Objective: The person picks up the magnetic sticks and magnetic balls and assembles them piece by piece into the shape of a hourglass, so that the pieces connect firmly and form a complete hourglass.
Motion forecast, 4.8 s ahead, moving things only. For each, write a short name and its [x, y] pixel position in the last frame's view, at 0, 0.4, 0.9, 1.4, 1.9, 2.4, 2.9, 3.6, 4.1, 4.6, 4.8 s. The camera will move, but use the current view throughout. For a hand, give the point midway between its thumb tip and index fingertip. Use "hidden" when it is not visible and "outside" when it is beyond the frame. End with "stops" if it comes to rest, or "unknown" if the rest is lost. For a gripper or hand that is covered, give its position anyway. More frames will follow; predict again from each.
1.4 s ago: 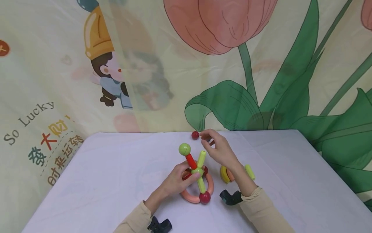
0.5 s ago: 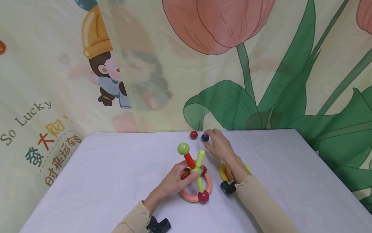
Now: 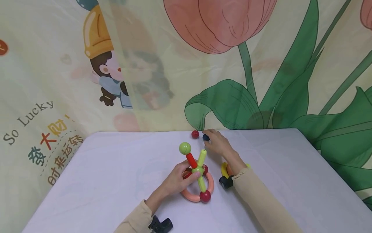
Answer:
blue magnetic ball: [206, 137] [208, 140] [207, 141] [208, 143] [210, 142] [209, 143] [207, 145] [204, 145] stops
right hand: [203, 137] [204, 141] [204, 141] [206, 142] [208, 142] [207, 144] [206, 146] [202, 147] [204, 145] [215, 160] [221, 166]

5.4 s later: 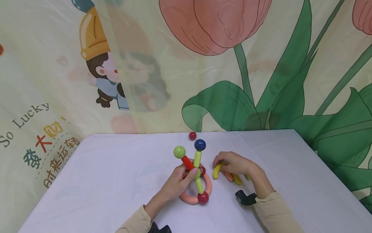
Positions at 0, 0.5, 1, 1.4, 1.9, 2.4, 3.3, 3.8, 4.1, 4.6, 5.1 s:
yellow curved magnetic stick: [217, 170] [213, 161] [212, 144] [211, 139] [207, 134] [199, 130] [191, 134] [189, 139] [188, 141] [189, 144] [186, 144]
right hand: [216, 169] [212, 162] [211, 146] [211, 139] [207, 133] [199, 132] [191, 134] [189, 138] [189, 140] [189, 142] [186, 141]

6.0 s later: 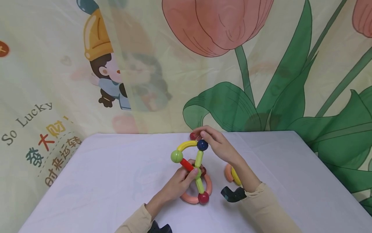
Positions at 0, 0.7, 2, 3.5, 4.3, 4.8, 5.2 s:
partly built magnetic hourglass: [196, 177] [196, 173] [196, 167] stops
light green straight magnetic stick: hidden [247, 173] [249, 170] [224, 158] [211, 157] [204, 158] [200, 159]
right hand: [196, 134] [225, 152] [243, 169] [221, 155] [211, 156] [204, 159] [200, 160]

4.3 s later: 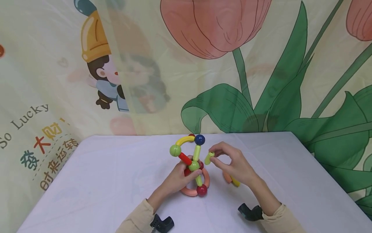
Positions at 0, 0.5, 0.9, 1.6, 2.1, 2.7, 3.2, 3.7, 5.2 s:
light green straight magnetic stick: [209, 158] [203, 159] [198, 161] stops
right hand: [209, 158] [203, 160] [198, 162] [196, 162] [199, 160] [210, 147] [208, 149] [203, 148] [191, 141]

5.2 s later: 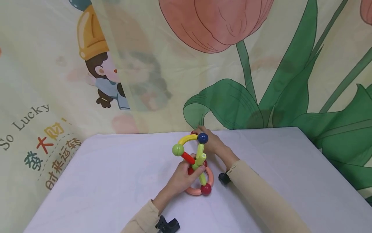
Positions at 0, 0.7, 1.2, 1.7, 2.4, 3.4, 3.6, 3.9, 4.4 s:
red magnetic ball: [194, 133] hidden hidden [210, 139] [212, 141] [216, 142] [216, 142] [216, 143] [214, 146]
right hand: [194, 139] [193, 142] [195, 141] [200, 140] [206, 141] [212, 142] [213, 142] [213, 143] [213, 147]

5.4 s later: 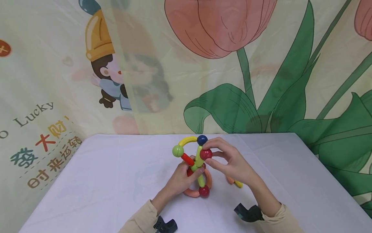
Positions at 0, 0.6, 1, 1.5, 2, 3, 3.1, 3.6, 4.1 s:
pink curved magnetic stick: [230, 179] [230, 179] [230, 179] [230, 179] [230, 179] [230, 179] [230, 179] [230, 179] [224, 172]
right hand: [204, 157] [205, 155] [208, 154] [209, 155] [209, 160] [216, 167] [217, 168] [224, 171] [219, 175]

